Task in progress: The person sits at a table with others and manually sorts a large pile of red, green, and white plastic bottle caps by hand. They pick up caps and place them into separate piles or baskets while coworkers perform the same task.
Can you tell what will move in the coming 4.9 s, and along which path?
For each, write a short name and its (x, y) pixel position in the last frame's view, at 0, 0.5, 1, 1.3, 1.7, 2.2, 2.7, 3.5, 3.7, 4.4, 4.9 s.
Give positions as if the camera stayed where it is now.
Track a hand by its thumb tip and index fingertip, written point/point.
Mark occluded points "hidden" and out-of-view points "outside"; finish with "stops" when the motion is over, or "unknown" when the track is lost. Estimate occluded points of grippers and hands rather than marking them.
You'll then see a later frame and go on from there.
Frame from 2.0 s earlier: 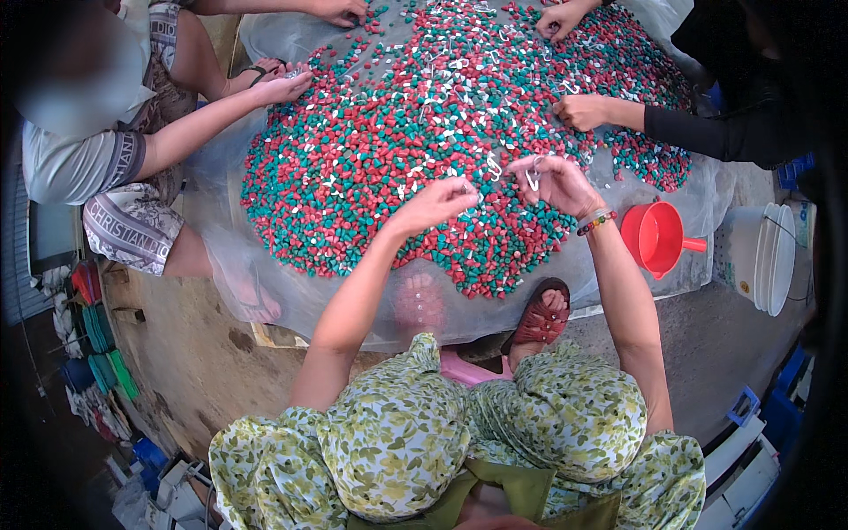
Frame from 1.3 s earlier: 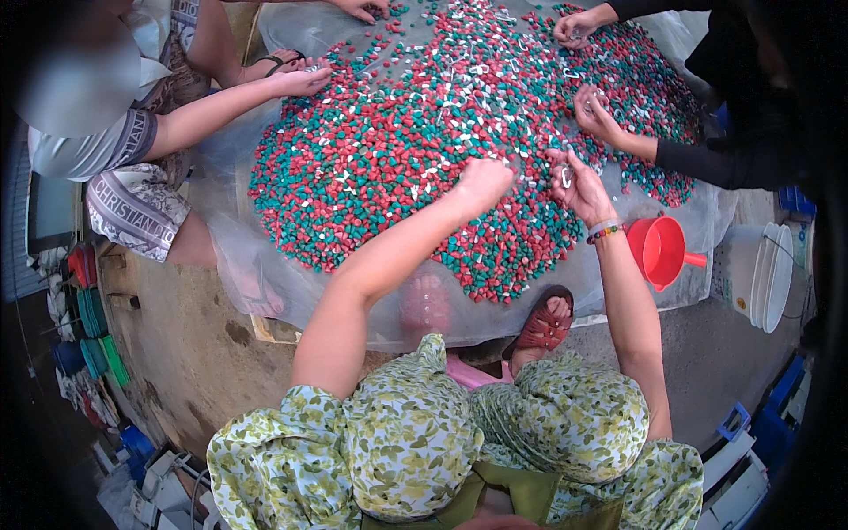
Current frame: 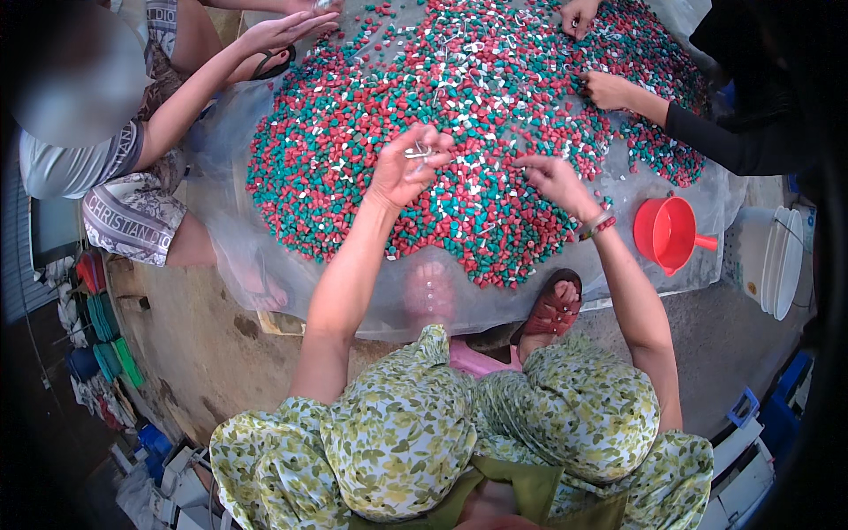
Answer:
bunch of white plastic hooks: hidden hidden hidden hidden hidden hidden (545, 174) (542, 164) (571, 158) (543, 183) (550, 170)
small clump of white and grey hooks: (419, 154) (419, 157) (420, 161) hidden hidden hidden (464, 137) (496, 150) hidden hidden hidden
left hand: (415, 124)/(426, 140) (483, 224)/(477, 218) (427, 119)/(424, 148) (426, 96)/(432, 105) (471, 122)/(455, 116) (469, 151)/(461, 162) (470, 117)/(460, 141) (483, 149)/(484, 140) (501, 190)/(499, 184) (454, 94)/(434, 74) (498, 145)/(504, 150)
right hand: (529, 171)/(516, 163) (577, 148)/(578, 128) (513, 210)/(481, 193) (601, 145)/(608, 138) (567, 158)/(574, 152) (568, 124)/(576, 157) (550, 159)/(523, 152) (545, 149)/(518, 137) (581, 129)/(550, 127) (544, 151)/(517, 158) (554, 141)/(538, 149)

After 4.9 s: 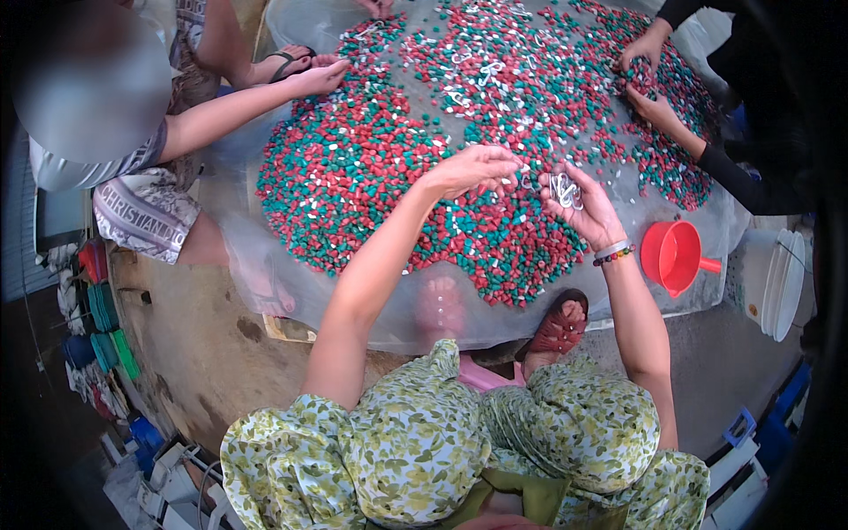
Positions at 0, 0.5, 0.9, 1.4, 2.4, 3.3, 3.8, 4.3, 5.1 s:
bunch of white plastic hooks: (566, 192) (584, 180) (599, 178) (551, 213) hidden hidden hidden hidden hidden
left hand: (516, 165)/(522, 169) (524, 176)/(523, 173) (519, 178)/(515, 171) (546, 202)/(565, 181) (451, 127)/(448, 67) (485, 189)/(515, 160) (474, 173)/(476, 156) (454, 157)/(460, 141) (495, 146)/(483, 144)
right hand: (571, 163)/(555, 170) (600, 152)/(567, 144) (637, 152)/(587, 133) (562, 177)/(534, 174) (562, 123)/(563, 86) (539, 201)/(530, 189) (522, 164)/(518, 146) (521, 182)/(537, 182) (557, 128)/(557, 135)

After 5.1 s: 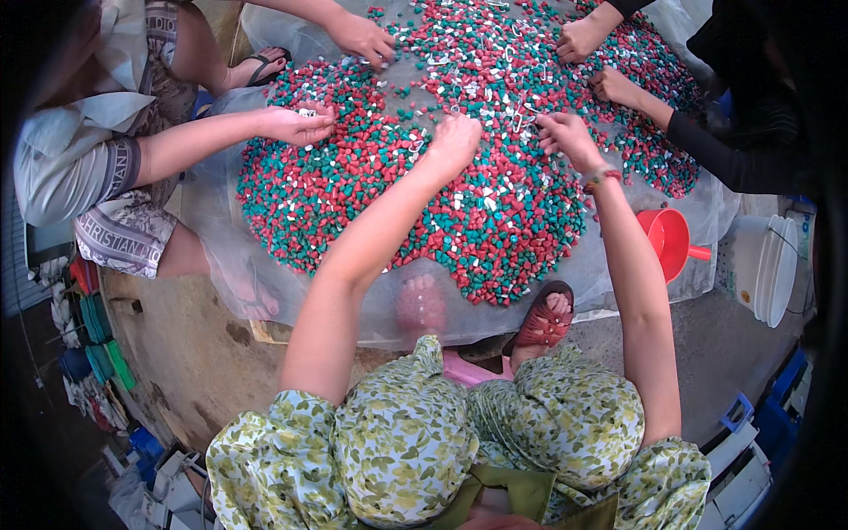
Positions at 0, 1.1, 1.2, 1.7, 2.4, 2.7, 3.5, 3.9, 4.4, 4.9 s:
bunch of white plastic hooks: hidden hidden hidden (509, 136) (556, 138) (557, 140) (547, 141) (541, 141) hidden hidden
small clump of grey hooks: hidden hidden hidden (423, 120) (428, 115) (441, 123) (468, 140) (470, 133) hidden hidden
left hand: (475, 139)/(462, 138) (419, 156)/(406, 152) (418, 154)/(408, 151) (437, 93)/(442, 106) (440, 91)/(446, 109) (494, 157)/(481, 161) (470, 150)/(471, 141) (470, 132)/(466, 135) (544, 168)/(547, 178) (427, 112)/(433, 110)
right hand: (537, 118)/(538, 125) (525, 117)/(531, 119) (519, 119)/(529, 120) (510, 141)/(511, 145) (562, 117)/(555, 131) (550, 117)/(538, 119) (608, 122)/(605, 139) (546, 128)/(552, 151) (590, 113)/(586, 126) (530, 139)/(530, 132)

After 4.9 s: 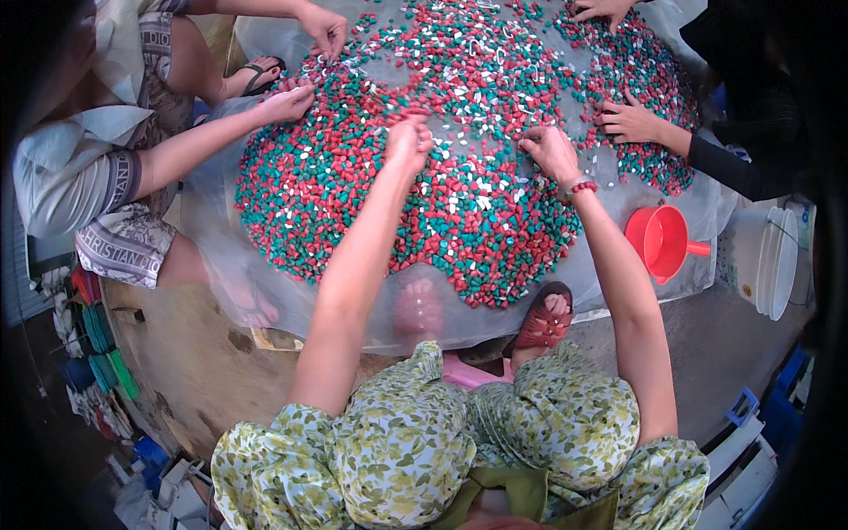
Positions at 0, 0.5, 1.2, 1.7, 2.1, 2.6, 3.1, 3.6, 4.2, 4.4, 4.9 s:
bunch of white plastic hooks: hidden hidden (555, 139) (517, 157) (521, 162) (523, 169) (516, 173) (515, 183) (522, 182) (521, 180) (517, 192)
left hand: (422, 117)/(428, 114) (419, 87)/(432, 88) (426, 131)/(426, 129) (447, 110)/(437, 107) (475, 92)/(490, 78) (452, 121)/(447, 115) (436, 128)/(444, 114) (437, 133)/(434, 119) (442, 113)/(441, 100) (449, 120)/(450, 117) (507, 164)/(508, 153)
right hand: (525, 140)/(525, 134) (522, 150)/(526, 143) (558, 117)/(548, 116) (524, 135)/(501, 134) (522, 137)/(499, 136) (524, 143)/(509, 150) (517, 148)/(496, 151) (516, 159)/(492, 155) (517, 154)/(495, 159) (515, 153)/(496, 159) (532, 154)/(502, 162)

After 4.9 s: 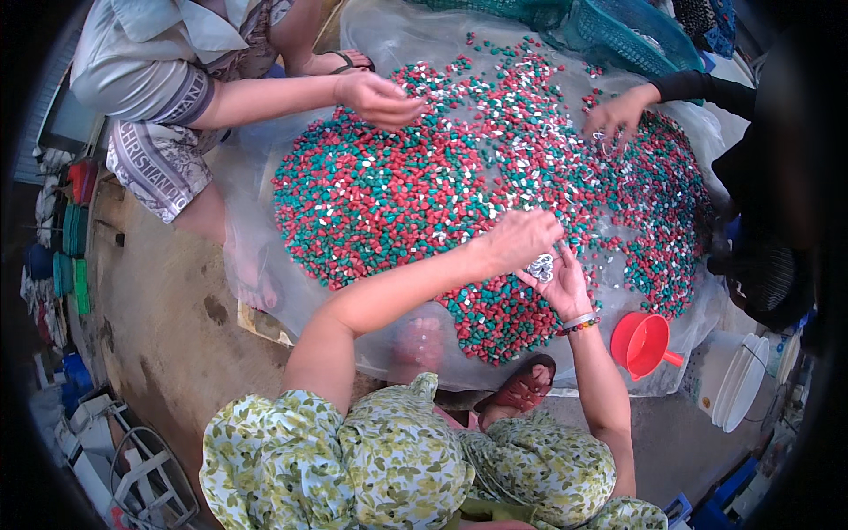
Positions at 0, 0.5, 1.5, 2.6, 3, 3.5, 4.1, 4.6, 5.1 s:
bunch of white plastic hooks: (539, 268) (553, 267) (557, 261) (565, 265) (561, 261) (558, 260) (554, 266) (552, 265) (551, 272)
left hand: (544, 241)/(548, 232) (526, 177)/(536, 173) (498, 187)/(506, 191) (468, 204)/(472, 203) (485, 184)/(505, 180) (484, 200)/(487, 183) (505, 209)/(515, 181) (514, 224)/(524, 207) (525, 185)/(543, 176)
right hand: (563, 239)/(536, 237) (559, 243)/(546, 245) (564, 236)/(548, 234) (570, 236)/(561, 245) (569, 232)/(559, 241) (565, 233)/(556, 243) (562, 239)/(545, 240) (556, 243)/(547, 242) (558, 250)/(544, 254)

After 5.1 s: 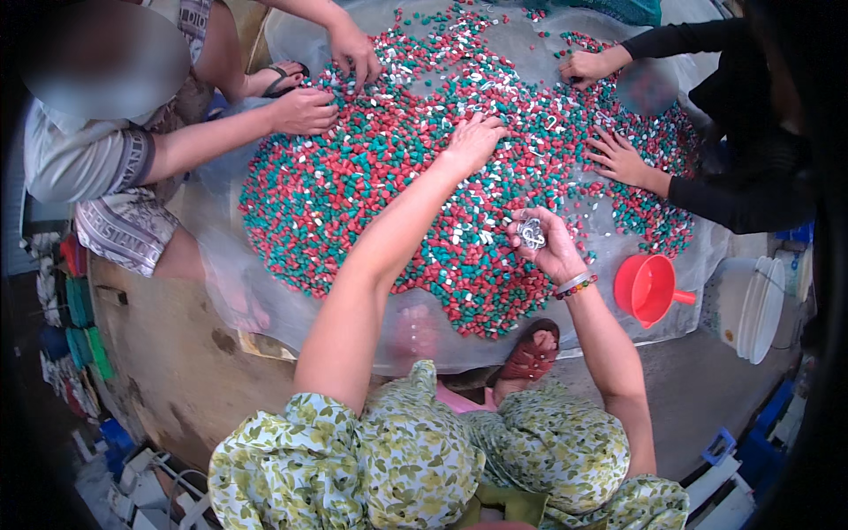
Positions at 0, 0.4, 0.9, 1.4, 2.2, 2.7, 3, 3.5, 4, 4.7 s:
bunch of white plastic hooks: (530, 233) (539, 228) (525, 232) (527, 234) (530, 232) (537, 235) (537, 231) (523, 232) (522, 270) hidden
left hand: (487, 148)/(504, 135) (465, 180)/(463, 164) (488, 191)/(500, 168) (484, 206)/(492, 184) (529, 207)/(531, 196) (459, 149)/(461, 143) (452, 168)/(454, 162) (499, 168)/(496, 162) (485, 167)/(487, 147) (431, 189)/(432, 174)
right hand: (532, 208)/(518, 215) (537, 203)/(525, 209) (526, 204)/(504, 205) (516, 218)/(512, 206) (531, 204)/(523, 200) (535, 218)/(522, 208) (532, 209)/(521, 208) (529, 200)/(507, 208) (518, 242)/(501, 252) (599, 54)/(591, 60)

